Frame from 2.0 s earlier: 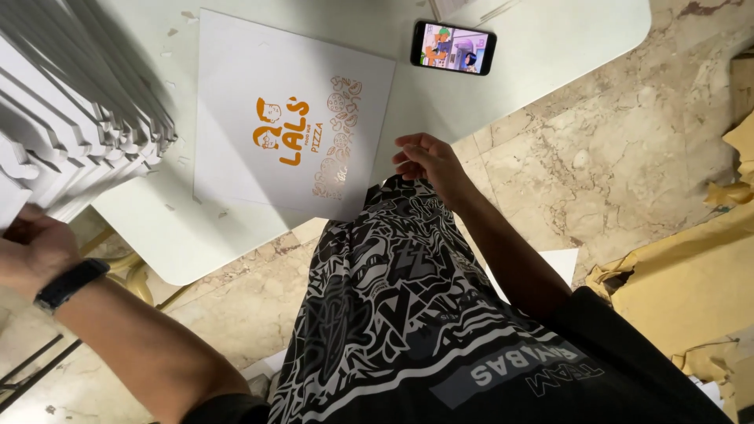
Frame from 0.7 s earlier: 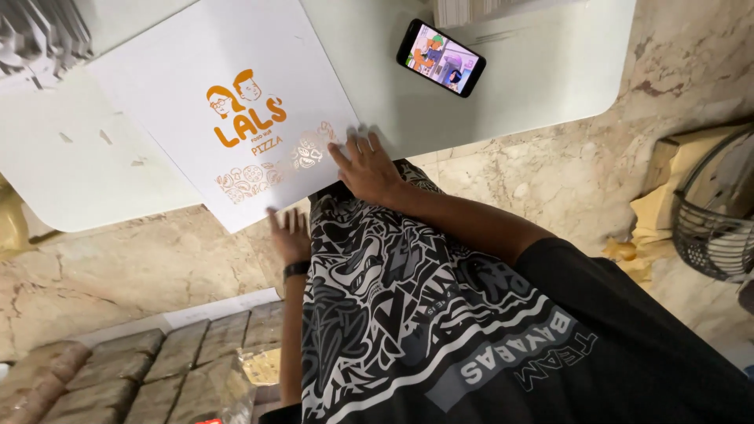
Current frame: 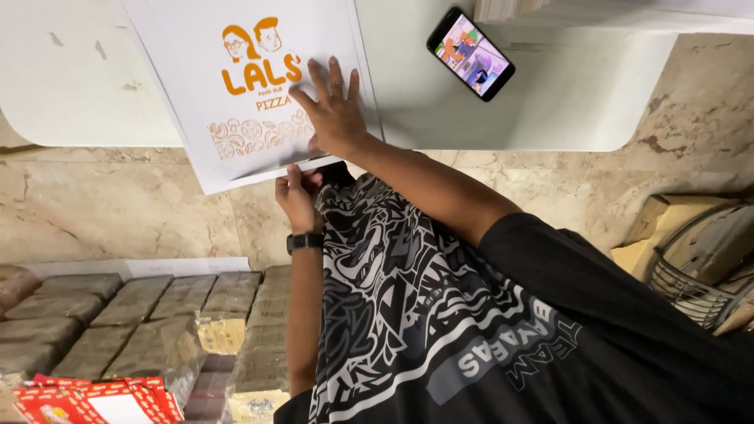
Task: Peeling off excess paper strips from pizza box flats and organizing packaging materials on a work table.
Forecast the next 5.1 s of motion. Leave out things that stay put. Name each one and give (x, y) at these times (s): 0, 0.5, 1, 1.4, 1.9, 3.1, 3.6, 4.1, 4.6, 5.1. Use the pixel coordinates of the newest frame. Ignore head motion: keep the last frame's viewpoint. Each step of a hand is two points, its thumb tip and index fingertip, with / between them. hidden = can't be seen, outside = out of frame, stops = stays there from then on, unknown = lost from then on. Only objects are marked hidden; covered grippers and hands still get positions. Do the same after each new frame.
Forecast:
white LALS pizza box flat: (257, 65) (256, 69) (251, 73) (248, 65) (252, 67) (294, 62) (282, 52) (284, 55) stops
left hand: (289, 167)/(297, 176) (286, 170)/(307, 179) (364, 135)/(331, 65) (349, 133)/(333, 62) (351, 134)/(332, 66) (258, 155)/(252, 159) (256, 161)/(247, 163) (262, 160)/(279, 174) (262, 160)/(283, 177) (264, 163)/(286, 177)
right hand: (311, 145)/(295, 96) (369, 126)/(363, 158) (366, 143)/(381, 161) (351, 142)/(356, 161) (359, 148)/(359, 158) (260, 155)/(277, 156) (257, 150)/(262, 154) (251, 150)/(263, 155) (276, 156)/(284, 157) (251, 151)/(271, 158)

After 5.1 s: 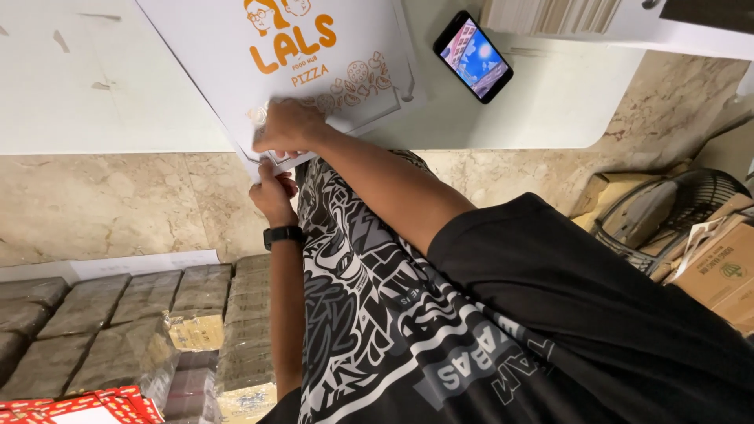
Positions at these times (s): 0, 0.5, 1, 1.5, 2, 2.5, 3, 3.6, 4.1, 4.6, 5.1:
white LALS pizza box flat: (289, 42) (296, 45) (288, 43) (291, 34) (287, 83) (121, 75) (324, 152) (319, 18) (322, 19) (302, 20) (302, 20)
left hand: (265, 159)/(288, 173) (273, 162)/(277, 173) (263, 157)/(280, 171) (255, 150)/(266, 163) (211, 196)/(208, 210) outside (23, 160)/(134, 107) (381, 57)/outside (396, 68)/outside (393, 122)/(368, 28) (387, 124)/(371, 28)
right hand: (257, 149)/(279, 156) (264, 137)/(279, 141) (257, 152)/(273, 153) (252, 128)/(268, 145) (387, 97)/(383, 104) (478, 36)/outside (415, 168)/(403, 160) (400, 126)/(390, 132) (389, 133)/(386, 143) (383, 136)/(384, 149) (380, 135)/(383, 154)

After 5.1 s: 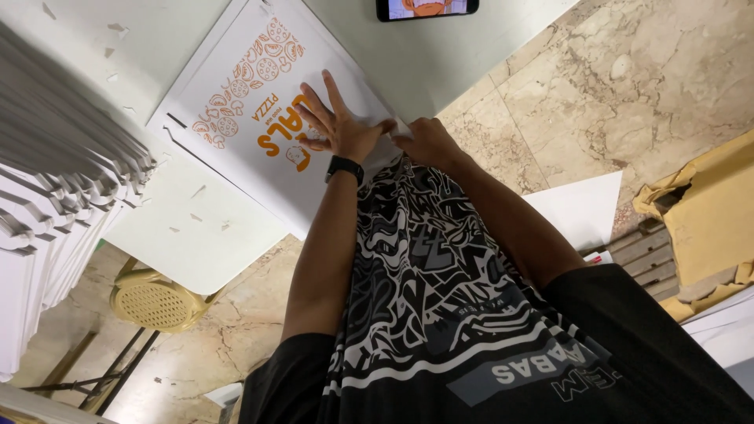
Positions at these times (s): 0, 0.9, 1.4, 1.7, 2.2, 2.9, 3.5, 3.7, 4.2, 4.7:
white LALS pizza box flat: (277, 115) (280, 118) (304, 109) (305, 107) (302, 111) (297, 113) (283, 117) (279, 117) (277, 116) (273, 127)
left hand: (395, 124)/(322, 73) (296, 224)/(288, 234) (291, 219)/(296, 224) (299, 218)/(301, 226) (296, 223)/(301, 231) (303, 223)/(318, 232) (305, 221)/(318, 228) (305, 221)/(325, 231) (303, 220)/(313, 233) (293, 249)/(302, 245)
right hand: (395, 139)/(411, 150) (409, 139)/(408, 112) (295, 223)/(315, 219) (294, 228)/(306, 221) (287, 229)/(302, 223) (296, 214)/(309, 217) (291, 222)/(307, 219) (294, 222)/(304, 209) (293, 208)/(298, 200) (295, 213)/(298, 211)

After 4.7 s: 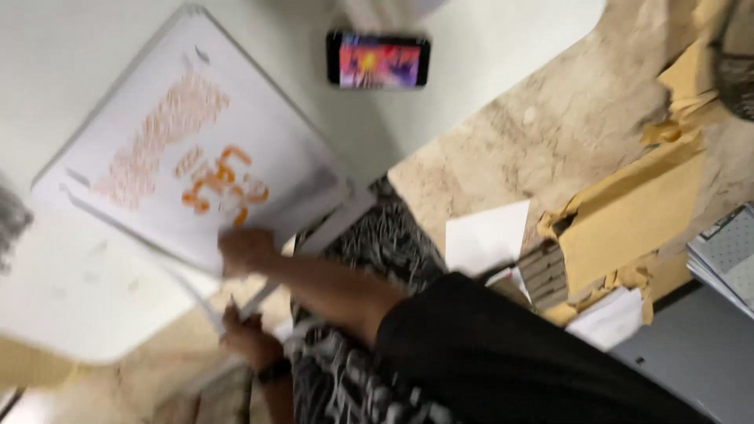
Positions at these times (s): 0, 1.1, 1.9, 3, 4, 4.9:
white LALS pizza box flat: (203, 165) (220, 161) (223, 168) (209, 151) stops
white excess paper border: (253, 302) (303, 247) (302, 254) (328, 371) outside outside
left hand: (229, 308)/(240, 301) (161, 270)/(126, 274) (77, 221)/(40, 198) outside unknown
right hand: (233, 270)/(235, 266) (366, 198)/(349, 177) (366, 188)/(347, 169) (469, 185)/(441, 162) outside outside

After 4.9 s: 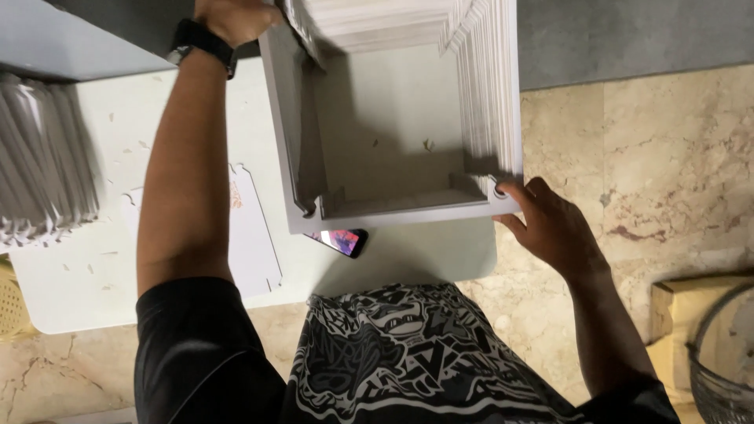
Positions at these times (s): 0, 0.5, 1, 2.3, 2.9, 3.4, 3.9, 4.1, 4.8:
black smartphone: (338, 240) (338, 240) (338, 240) (329, 294) (313, 318) (299, 326) (274, 334) (272, 332) (287, 352)
right hand: (500, 221)/(503, 189) (504, 209)/(497, 180) (525, 217)/(554, 200) (299, 370)/(283, 317) (275, 368)/(308, 312) (259, 375)/(296, 322) (250, 397)/(252, 360) outside/(221, 374) (240, 397)/(232, 376)

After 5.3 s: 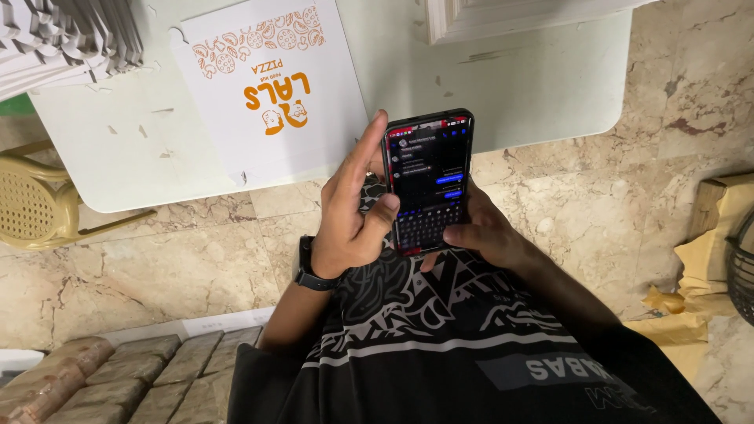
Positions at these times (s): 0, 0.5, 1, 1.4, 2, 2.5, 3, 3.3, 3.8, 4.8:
black smartphone: (429, 183) (464, 167) (542, 126) (572, 108) (604, 101) (565, 113) (565, 121) (564, 116) (565, 114) (562, 122)
left hand: (388, 187)/(373, 117) (423, 181)/(406, 105) (500, 150)/(490, 58) (535, 131)/(523, 36) (571, 145)/(532, 60) (518, 191)/(515, 108) (510, 193)/(516, 113) stops
right hand: (438, 236)/(414, 192) (473, 232)/(449, 180) (546, 200)/(520, 142) (571, 193)/(542, 130) (586, 186)/(557, 115) (561, 201)/(543, 121) (548, 212)/(545, 144) stops

